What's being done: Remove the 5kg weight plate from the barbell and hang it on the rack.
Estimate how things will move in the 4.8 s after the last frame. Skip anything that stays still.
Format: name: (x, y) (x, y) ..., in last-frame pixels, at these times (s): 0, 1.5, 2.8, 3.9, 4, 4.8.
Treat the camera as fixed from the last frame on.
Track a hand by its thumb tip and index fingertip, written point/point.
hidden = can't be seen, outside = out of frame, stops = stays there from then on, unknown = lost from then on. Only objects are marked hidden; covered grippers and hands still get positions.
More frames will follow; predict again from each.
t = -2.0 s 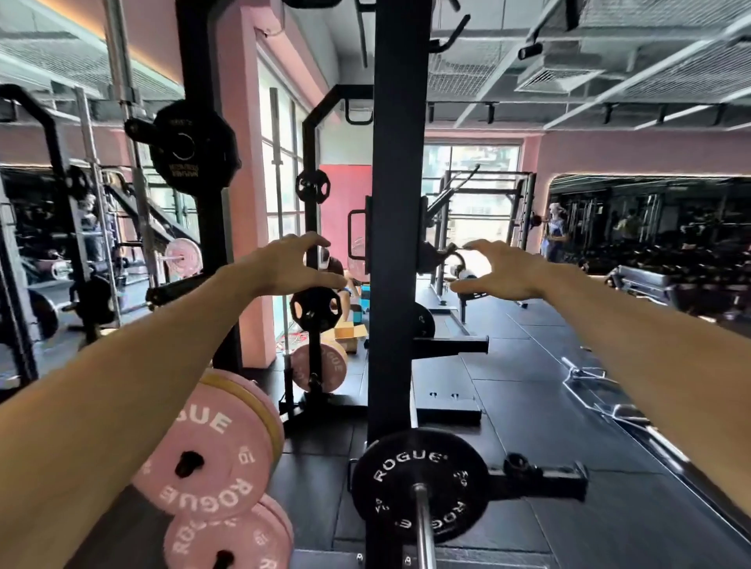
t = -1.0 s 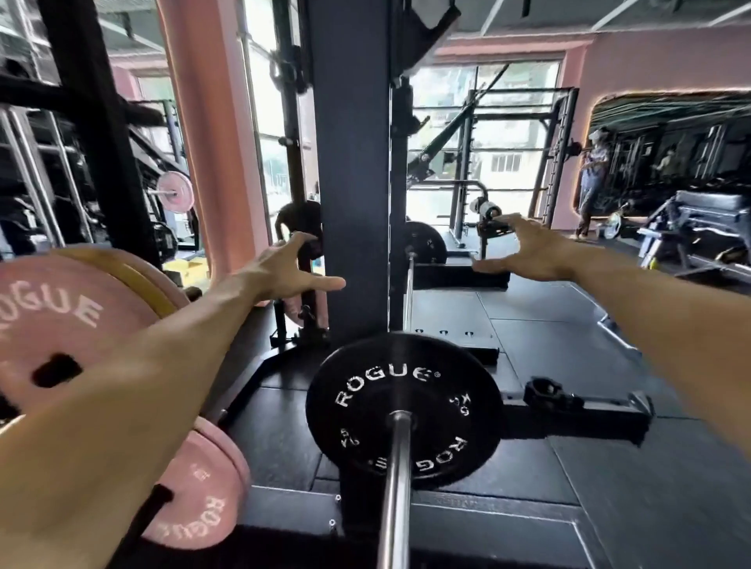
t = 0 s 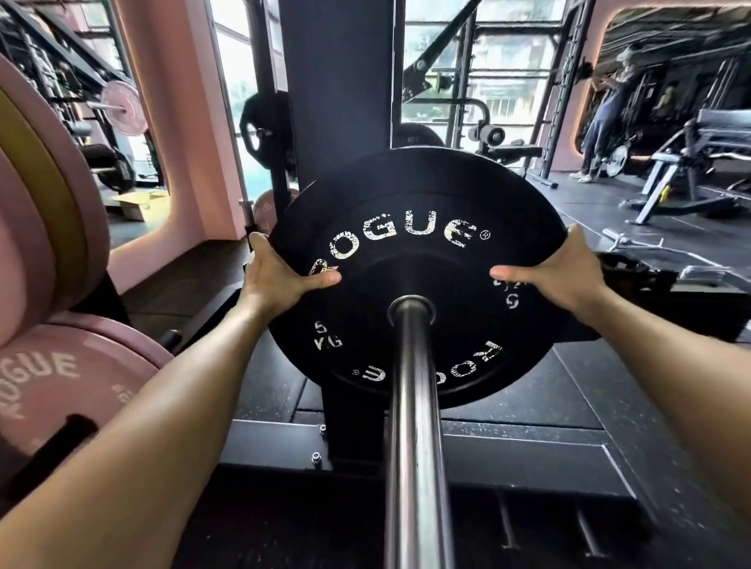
black Rogue 5 kg plate: (412, 293) hidden hidden hidden hidden outside

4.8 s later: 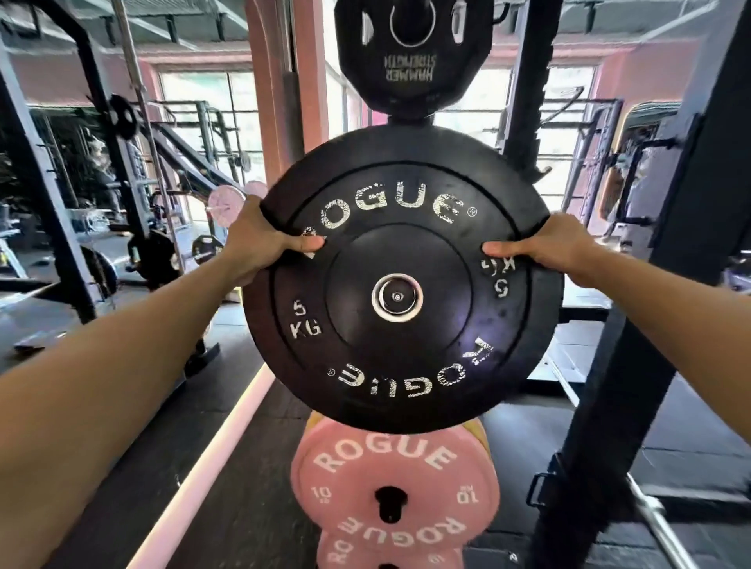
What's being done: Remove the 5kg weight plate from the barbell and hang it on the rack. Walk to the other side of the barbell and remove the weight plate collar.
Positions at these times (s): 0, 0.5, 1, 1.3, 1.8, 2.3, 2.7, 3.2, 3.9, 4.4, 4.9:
black Rogue 5 kg plate: (400, 286) (403, 254) (404, 241) (404, 243) (400, 246) (400, 246) hidden hidden hidden hidden hidden
left hand: (328, 245)/(299, 218) (344, 227)/(309, 201) (352, 219)/(321, 197) (354, 219)/(312, 194) (417, 217)/(405, 198) (701, 449)/(668, 411) outside unknown
right hand: (484, 252)/(499, 236) (464, 228)/(490, 210) (460, 222)/(478, 204) (458, 217)/(492, 202) (502, 224)/(536, 197) outside outside unknown

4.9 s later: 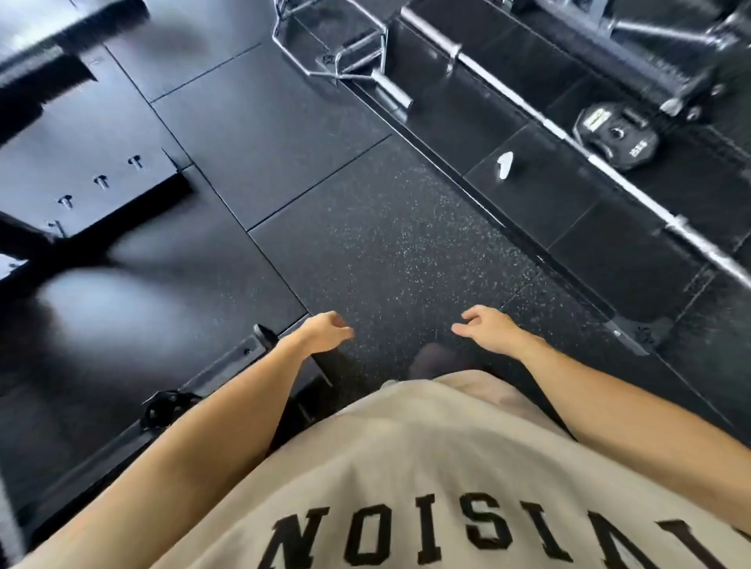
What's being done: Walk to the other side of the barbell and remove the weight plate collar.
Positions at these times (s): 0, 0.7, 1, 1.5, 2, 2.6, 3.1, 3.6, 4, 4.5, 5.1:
left hand: (353, 327)/(342, 324) (304, 114)/(300, 126) (270, 77)/(268, 89) outside/(208, 4) outside outside outside outside outside outside outside
right hand: (449, 325)/(460, 315) (364, 89)/(372, 95) (327, 41)/(335, 49) outside outside outside outside outside outside outside outside

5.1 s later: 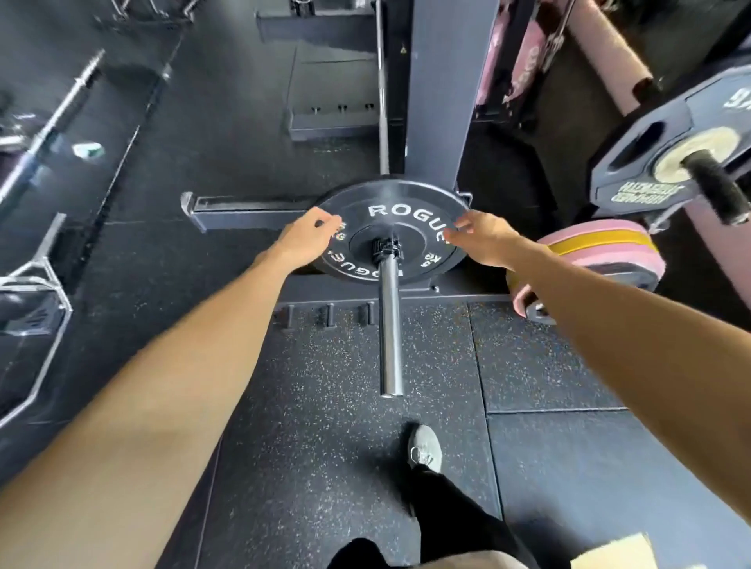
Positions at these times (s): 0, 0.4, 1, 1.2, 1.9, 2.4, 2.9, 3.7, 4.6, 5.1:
black barbell collar: (387, 250) (387, 250) (387, 250) (387, 250) (388, 252) (388, 251) (389, 256) (389, 257) (391, 263) (394, 331)
left hand: (340, 215)/(339, 224) (340, 208)/(339, 215) (348, 249)/(349, 254) (364, 248)/(370, 255) (371, 249)/(375, 247) (368, 243)/(370, 247) (379, 243)/(377, 248) (384, 240)/(382, 244) (379, 251)/(375, 262) (382, 320)/(377, 320)
right hand: (442, 233)/(453, 227) (421, 201)/(425, 207) (398, 241)/(406, 248) (400, 240)/(406, 251) (404, 246)/(404, 260) (404, 238)/(408, 258) (384, 241)/(402, 261) (384, 241)/(398, 254) (406, 249)/(408, 273) (412, 312)/(411, 339)

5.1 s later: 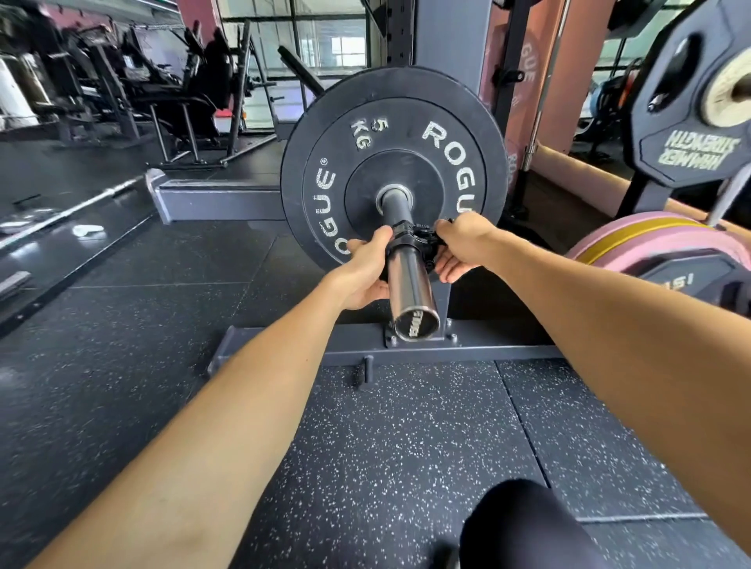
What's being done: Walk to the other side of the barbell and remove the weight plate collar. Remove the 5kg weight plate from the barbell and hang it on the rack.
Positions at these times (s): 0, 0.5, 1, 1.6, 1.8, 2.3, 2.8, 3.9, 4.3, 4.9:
black barbell collar: (411, 244) (424, 335) (296, 275) (192, 136) (198, 144) (225, 173) stops
left hand: (392, 232)/(383, 252) (408, 300)/(398, 319) (285, 237)/(285, 250) (194, 149)/(171, 126) (202, 156)/(180, 131) (227, 182)/(216, 164) (225, 192)/(200, 154) (245, 234)/(218, 199) (359, 208)/(327, 172) (358, 173)/(307, 127)
right hand: (437, 225)/(439, 269) (469, 295)/(466, 349) (334, 208)/(345, 242) (219, 110)/(236, 119) (227, 131)/(234, 135) (251, 169)/(255, 169) (247, 164)/(257, 176) (261, 235)/(279, 208) (400, 207)/(422, 177) (450, 172)/(491, 126)

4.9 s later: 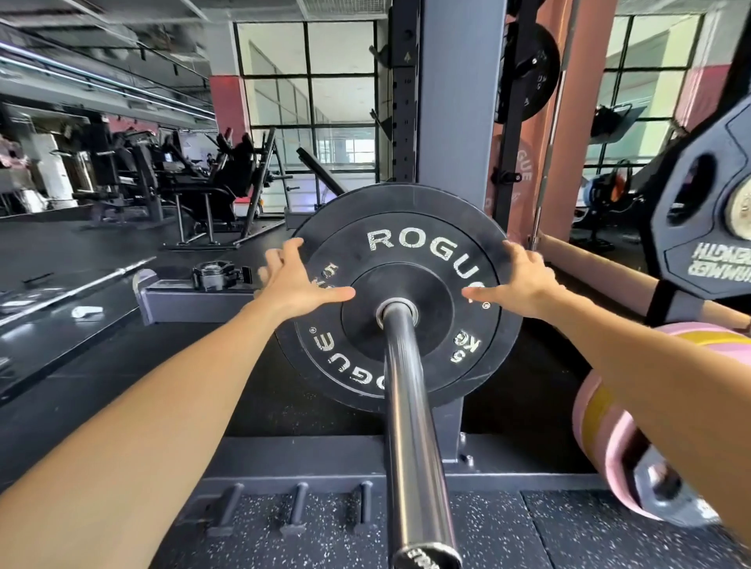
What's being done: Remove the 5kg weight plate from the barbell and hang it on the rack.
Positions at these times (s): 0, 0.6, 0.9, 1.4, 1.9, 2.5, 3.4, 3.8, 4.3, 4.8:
black Rogue 5 kg plate: (399, 303) (400, 305) (404, 328) (417, 397) (426, 447) (416, 346) outside outside outside outside
left hand: (355, 292)/(301, 240) (335, 297)/(285, 274) (326, 324)/(269, 297) (289, 436)/(201, 385) outside/(141, 437) (74, 398)/outside outside unknown
right hand: (461, 293)/(504, 242) (459, 280)/(501, 255) (470, 300)/(516, 269) (549, 417)/(604, 325) outside/(665, 379) outside outside unknown

